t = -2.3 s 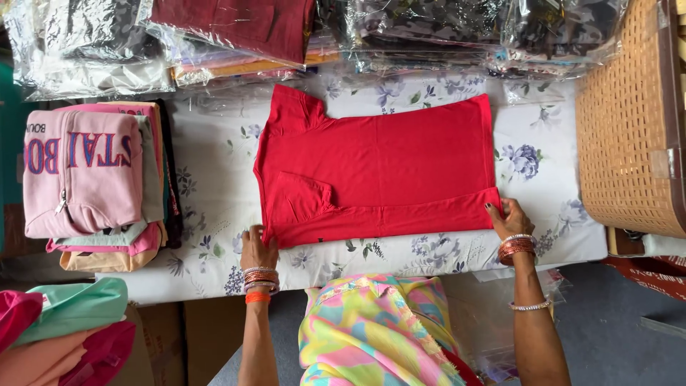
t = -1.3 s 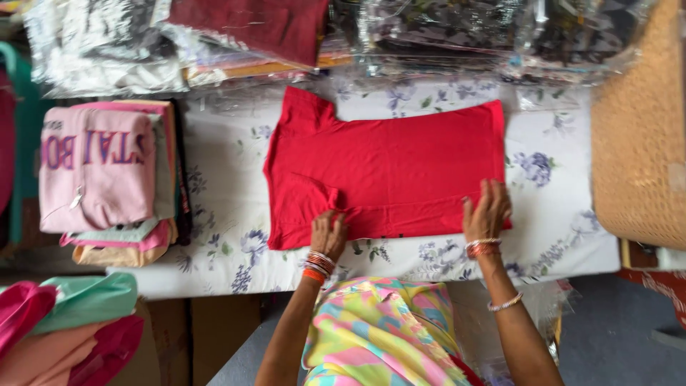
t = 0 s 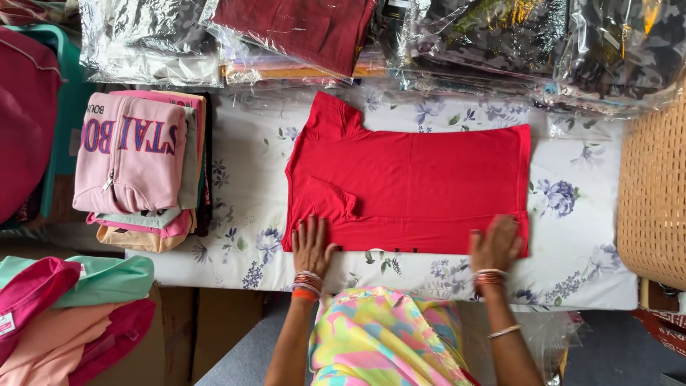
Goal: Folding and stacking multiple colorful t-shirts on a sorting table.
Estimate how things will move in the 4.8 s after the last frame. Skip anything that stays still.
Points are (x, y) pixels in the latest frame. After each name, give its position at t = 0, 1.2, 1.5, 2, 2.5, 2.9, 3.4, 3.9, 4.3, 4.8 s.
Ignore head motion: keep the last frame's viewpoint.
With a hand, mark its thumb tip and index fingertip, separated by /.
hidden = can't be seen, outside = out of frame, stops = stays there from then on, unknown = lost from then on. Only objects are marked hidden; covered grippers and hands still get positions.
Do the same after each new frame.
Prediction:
red printed t-shirt: (407, 188) (399, 190) (399, 191) (400, 194) (399, 190) (410, 189) (404, 191) (401, 208) stops
left hand: (336, 242)/(321, 217) (285, 211)/(291, 213) (280, 223)/(271, 210) (336, 233)/(329, 209) (327, 198)/(316, 185) (314, 129)/(297, 107) (313, 126)/(305, 117) (302, 196)/(303, 185) (293, 204)/(300, 194) (292, 169)/(281, 159)
right hand: (475, 229)/(501, 212) (345, 235)/(328, 233) (346, 242)/(334, 237) (405, 242)/(410, 212) (494, 197)/(512, 175) (507, 144)/(491, 114) (497, 145)/(498, 134) (502, 197)/(501, 188) (501, 201)/(501, 195) (501, 205)/(501, 199)

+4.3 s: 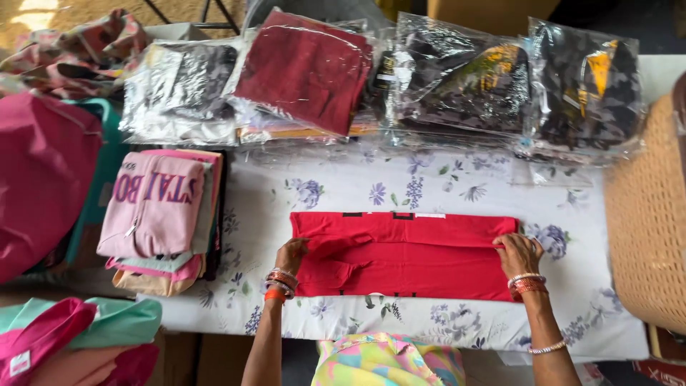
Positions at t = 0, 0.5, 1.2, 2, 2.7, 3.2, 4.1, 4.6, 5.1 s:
left hand: (300, 253)/(307, 243) (300, 220)/(290, 211) (344, 235)/(343, 217) (317, 226)/(309, 208) (330, 260)/(324, 245) (327, 226)/(326, 207) (350, 243)/(334, 218) (371, 245)/(355, 222) (377, 250)/(378, 236)
right hand: (497, 248)/(497, 242) (498, 252)/(497, 246) (400, 253)/(410, 223) (484, 223)/(505, 205) (466, 258)/(479, 239) (463, 259)/(477, 241) (489, 227)/(512, 208) (516, 252)/(534, 251) (502, 259)/(525, 264)

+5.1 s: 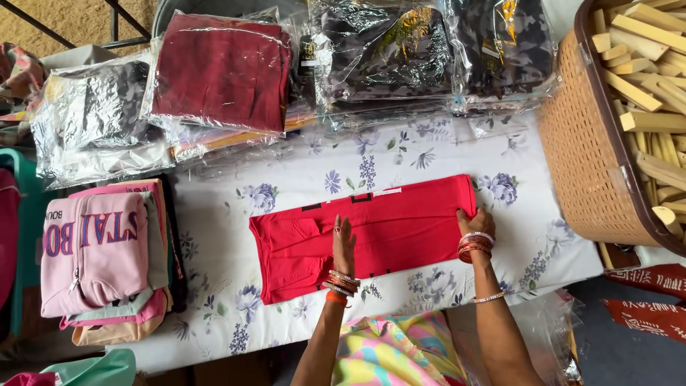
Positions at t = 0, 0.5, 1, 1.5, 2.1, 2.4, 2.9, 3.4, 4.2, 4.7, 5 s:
red printed t-shirt: (367, 236) (373, 234) (314, 241) (301, 241) (294, 242) (306, 239) (315, 240) (348, 227) (354, 228) (350, 230) (346, 237)
left hand: (337, 230)/(338, 215) (348, 225)/(357, 213) (295, 270)/(303, 254) (235, 365)/(244, 341) (303, 295)/(298, 286) (374, 269)/(362, 255) (379, 264)/(380, 248) (371, 262)/(370, 249) (323, 283)/(323, 280) (306, 241)/(302, 231) (296, 214)/(293, 212)
right hand: (459, 210)/(480, 209) (459, 204)/(457, 200) (330, 221)/(329, 215) (272, 240)/(275, 232) (304, 212)/(301, 202) (357, 190)/(357, 182) (355, 192)/(360, 177) (392, 199)/(391, 192) (418, 246)/(414, 243) (393, 239)/(393, 232) (366, 217)/(366, 189)

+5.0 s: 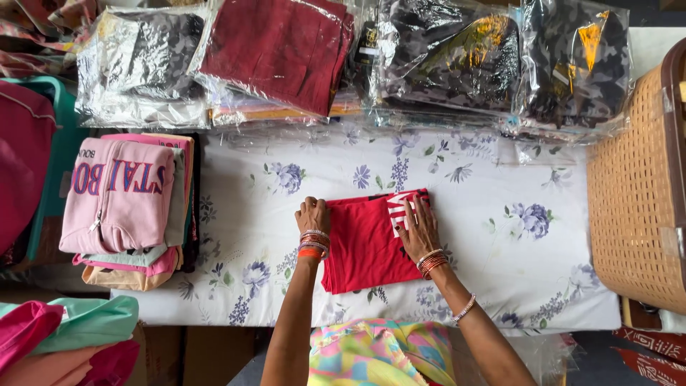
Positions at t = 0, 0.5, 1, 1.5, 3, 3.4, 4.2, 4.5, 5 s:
red printed t-shirt: (372, 241) (370, 239) (374, 241) (378, 235) (323, 252) (346, 267) (385, 217) (384, 214) (388, 224)
left hand: (325, 207)/(323, 205) (324, 208)/(322, 202) (336, 212)/(328, 190) (372, 227)/(358, 202) (337, 252)/(359, 263) (323, 237)/(352, 243) (314, 204)/(352, 200) (319, 226)/(329, 219) (350, 263)/(329, 233)
right hand: (397, 226)/(404, 199) (392, 222)/(407, 197) (395, 211)/(401, 183) (385, 218)/(403, 193) (343, 289)/(339, 276) (375, 302)/(365, 301) (456, 218)/(433, 197) (446, 232)/(453, 215) (444, 245)/(458, 227)

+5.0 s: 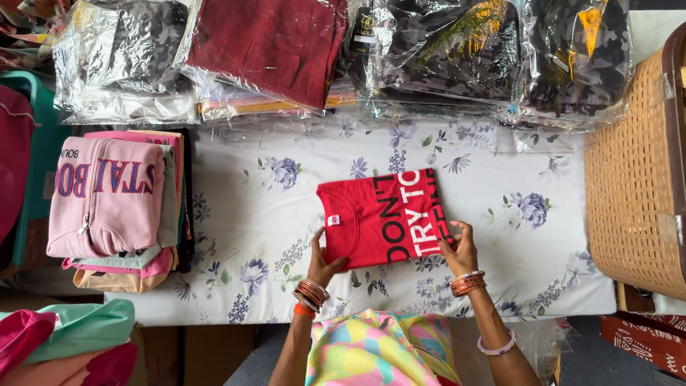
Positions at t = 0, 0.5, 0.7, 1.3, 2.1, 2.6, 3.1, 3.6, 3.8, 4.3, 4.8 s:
left hand: (345, 258)/(324, 228) (386, 246)/(377, 218) (382, 253)/(372, 223) (383, 218)/(372, 189) (380, 263)/(379, 235) (368, 274)/(361, 245) (359, 276)/(362, 251) (367, 210)/(352, 184) (366, 210)/(349, 185) (370, 239)/(371, 223) (401, 299)/(408, 291)
right hand: (439, 240)/(453, 221) (390, 236)/(391, 213) (401, 234)/(411, 204) (397, 209)/(399, 183) (403, 248)/(412, 220) (398, 246)/(416, 221) (434, 254)/(443, 228) (403, 203)/(410, 178) (405, 199)/(420, 174) (421, 209)/(438, 187) (431, 218)/(441, 217)

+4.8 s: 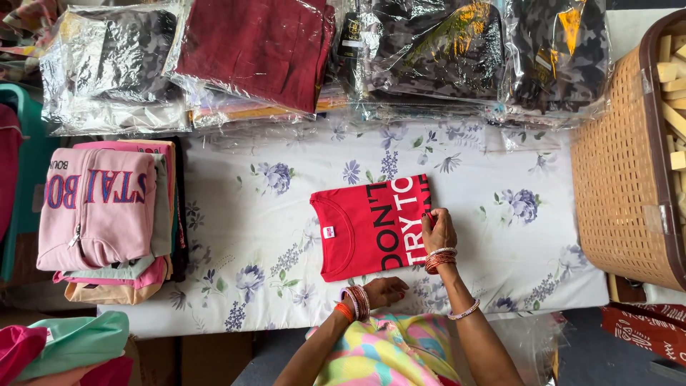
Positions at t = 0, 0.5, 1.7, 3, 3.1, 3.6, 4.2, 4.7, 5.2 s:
red printed t-shirt: (375, 227) (377, 228) (161, 231) (41, 210) stops
magenta t-shirt with yellow print: (19, 348) (19, 348) (19, 348) outside outside (154, 363) (372, 317) (333, 295) (292, 294)
left hand: (399, 296)/(406, 288) (418, 278)/(430, 277) (162, 253)/(168, 251) (33, 365)/outside (28, 376)/outside (52, 348)/(52, 330) (392, 352)/(396, 338) (339, 295)/(341, 287) (250, 307)/(272, 289)
right hand: (425, 215)/(434, 212) (415, 213)/(412, 209) (231, 171)/(233, 169) (271, 264)/(263, 247) (263, 271)/(253, 252) (272, 270)/(266, 256) (398, 361)/(400, 333) (463, 370)/(476, 346) (299, 312)/(298, 292)

